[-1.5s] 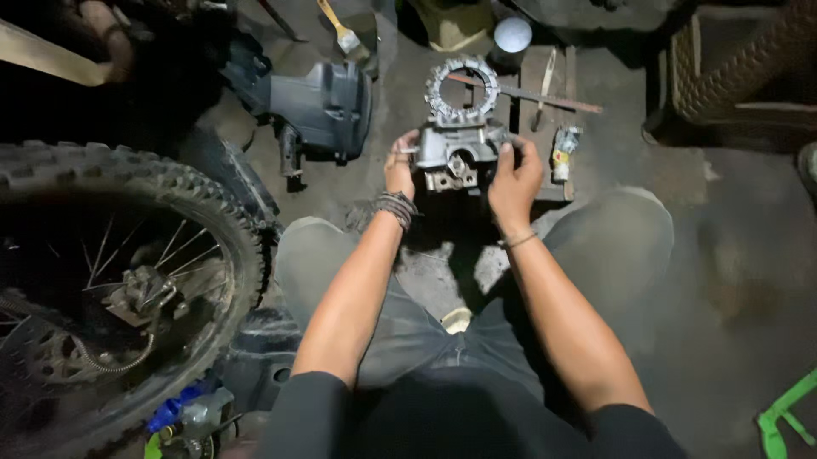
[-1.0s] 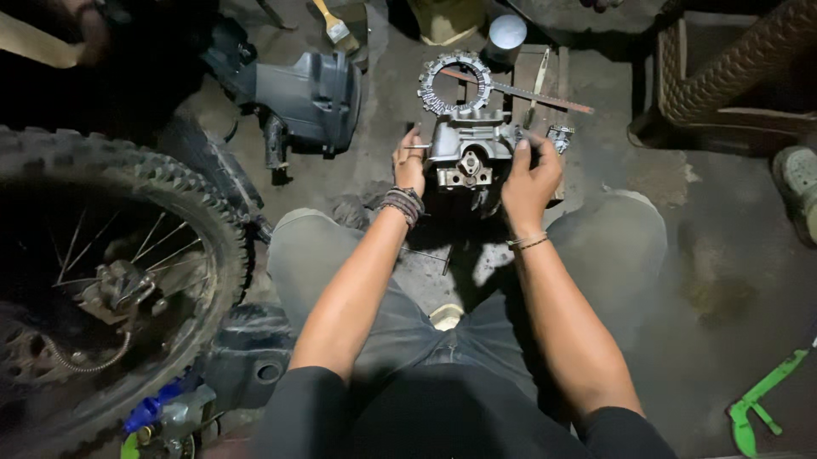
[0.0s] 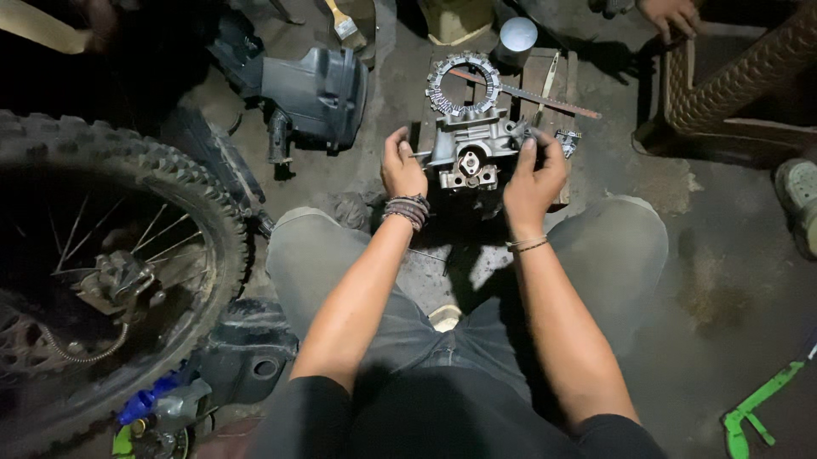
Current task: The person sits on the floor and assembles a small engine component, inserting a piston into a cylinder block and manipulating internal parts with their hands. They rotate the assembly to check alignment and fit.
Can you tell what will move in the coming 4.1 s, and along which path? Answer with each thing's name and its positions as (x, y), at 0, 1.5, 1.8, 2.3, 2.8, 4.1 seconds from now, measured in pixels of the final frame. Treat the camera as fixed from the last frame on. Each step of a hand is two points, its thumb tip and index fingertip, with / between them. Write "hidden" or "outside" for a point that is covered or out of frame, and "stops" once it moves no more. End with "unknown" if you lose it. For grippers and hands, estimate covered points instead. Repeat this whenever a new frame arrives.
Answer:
silver metal cylinder head: (470, 149) (469, 142) (470, 142) (471, 141) (468, 136) (455, 218)
left hand: (401, 145)/(404, 130) (462, 163)/(443, 132) (464, 152)/(433, 120) (464, 153)/(434, 113) (466, 149)/(431, 93) (451, 249)/(424, 179)
right hand: (535, 143)/(529, 134) (470, 176)/(466, 168) (543, 133)/(541, 126) (523, 133)/(519, 123) (521, 130)/(505, 140) (509, 224)/(510, 200)

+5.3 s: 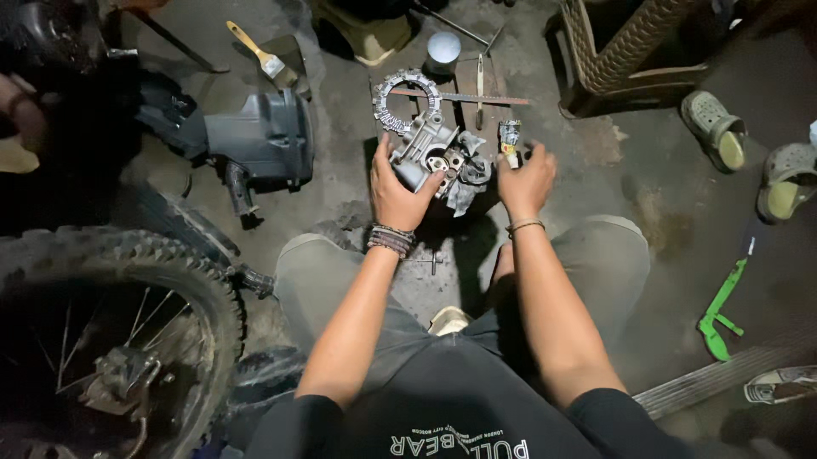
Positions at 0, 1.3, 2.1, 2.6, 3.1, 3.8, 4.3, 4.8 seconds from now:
sealant tube with yellow end: (511, 142) (394, 181) (372, 72) (391, 70) (453, 76) (432, 91) (439, 91) (445, 96)
left hand: (443, 173)/(385, 133) (428, 213)/(418, 195) (411, 124)/(403, 119) (430, 136)/(423, 131) (421, 159)/(393, 117) (427, 169)/(405, 129) stops
right hand: (500, 159)/(530, 145) (429, 230)/(430, 213) (480, 98)/(470, 107) (436, 141)/(435, 120) (470, 124)/(471, 113) (460, 135)/(457, 123) (464, 136)/(464, 125) (467, 135)/(465, 125)

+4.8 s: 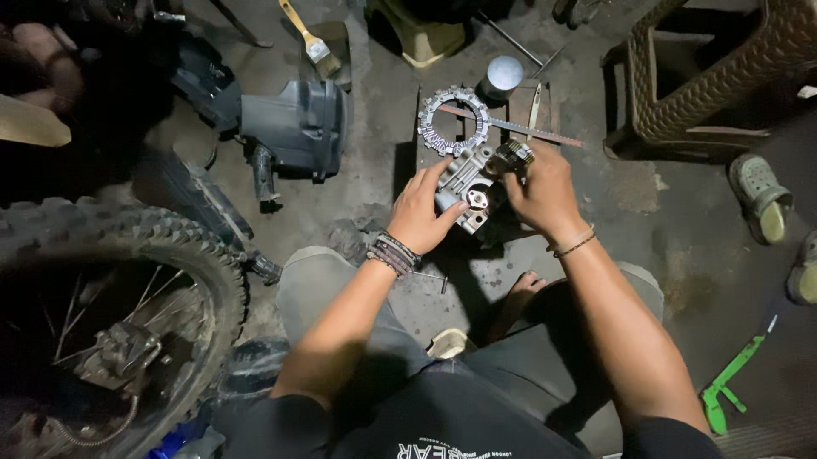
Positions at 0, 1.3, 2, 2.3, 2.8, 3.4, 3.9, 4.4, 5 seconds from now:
silver metal cylinder head: (467, 187) (466, 189) (469, 189) (470, 188) (491, 166) stops
sealant tube with yellow end: (511, 158) (511, 148) (510, 161) (541, 141) (475, 212) (458, 209) (462, 206) (449, 187) (478, 208)
left hand: (464, 205)/(450, 159) (464, 204)/(449, 161) (464, 204)/(451, 160) (467, 205)/(450, 155) (477, 211)/(491, 190) (463, 211)/(468, 205) (468, 213)/(468, 200) (455, 192)/(457, 182) (482, 219)/(479, 202)
right hand: (511, 176)/(511, 165) (497, 160)/(502, 159) (521, 175)/(521, 156) (520, 145)/(524, 165) (488, 199)/(472, 203) (501, 215)/(498, 195) (498, 222)/(476, 195) (500, 218)/(482, 203) (492, 224)/(502, 156)

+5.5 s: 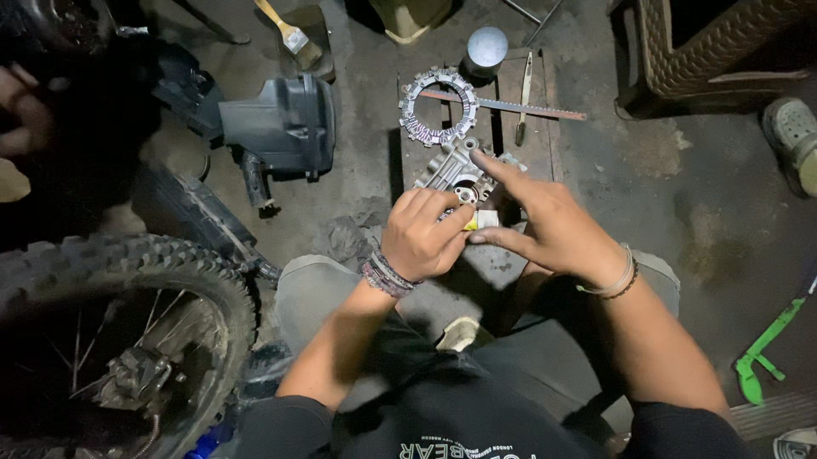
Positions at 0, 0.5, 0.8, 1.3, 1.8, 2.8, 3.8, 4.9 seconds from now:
silver metal cylinder head: (456, 175) (456, 175) (456, 175) (456, 175) (443, 188) (443, 188) (444, 189) (435, 187)
sealant tube with yellow end: (472, 221) (473, 220) (476, 219) (550, 153) (528, 174) hidden hidden (518, 183)
left hand: (472, 229)/(475, 209) (474, 228)/(476, 209) (478, 225)/(475, 208) (458, 224)/(404, 140) (456, 237)/(418, 158) stops
right hand: (480, 231)/(472, 144) (488, 215)/(475, 160) (493, 216)/(487, 140) (576, 161)/(613, 89) (546, 178)/(561, 132) (505, 182)/(497, 155) (487, 191)/(476, 154) (451, 246)/(435, 203)

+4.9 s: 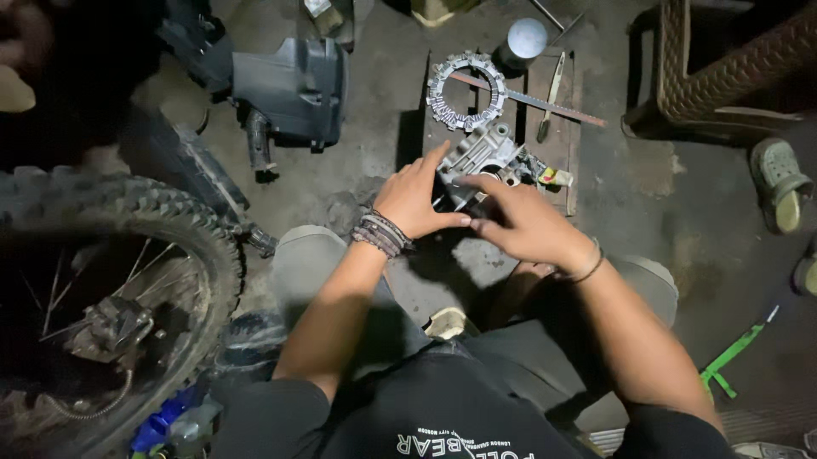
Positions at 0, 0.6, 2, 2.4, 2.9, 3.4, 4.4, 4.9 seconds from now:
right hand: (473, 228)/(460, 184) (480, 241)/(460, 181) (514, 187)/(515, 143) (516, 183)/(511, 139) (513, 189)/(497, 145) (506, 184)/(487, 144) (503, 206)/(492, 164) (500, 221)/(475, 184)

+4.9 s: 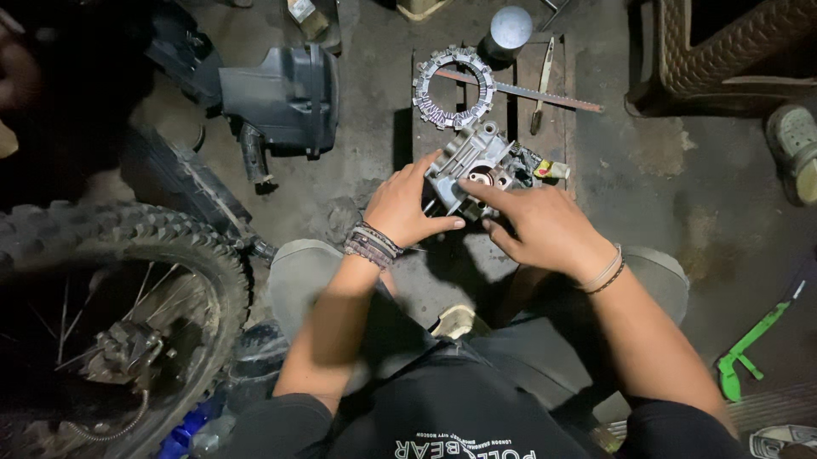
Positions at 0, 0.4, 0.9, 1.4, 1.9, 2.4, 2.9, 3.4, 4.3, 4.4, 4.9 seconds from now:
right hand: (491, 225)/(464, 188) (488, 238)/(455, 194) (479, 237)/(449, 182) (479, 249)/(442, 194) (472, 246)/(439, 190) (475, 249)/(449, 180) (488, 250)/(451, 191) (483, 254)/(444, 193) (480, 235)/(442, 189) (479, 234)/(442, 189) (480, 249)/(446, 192)

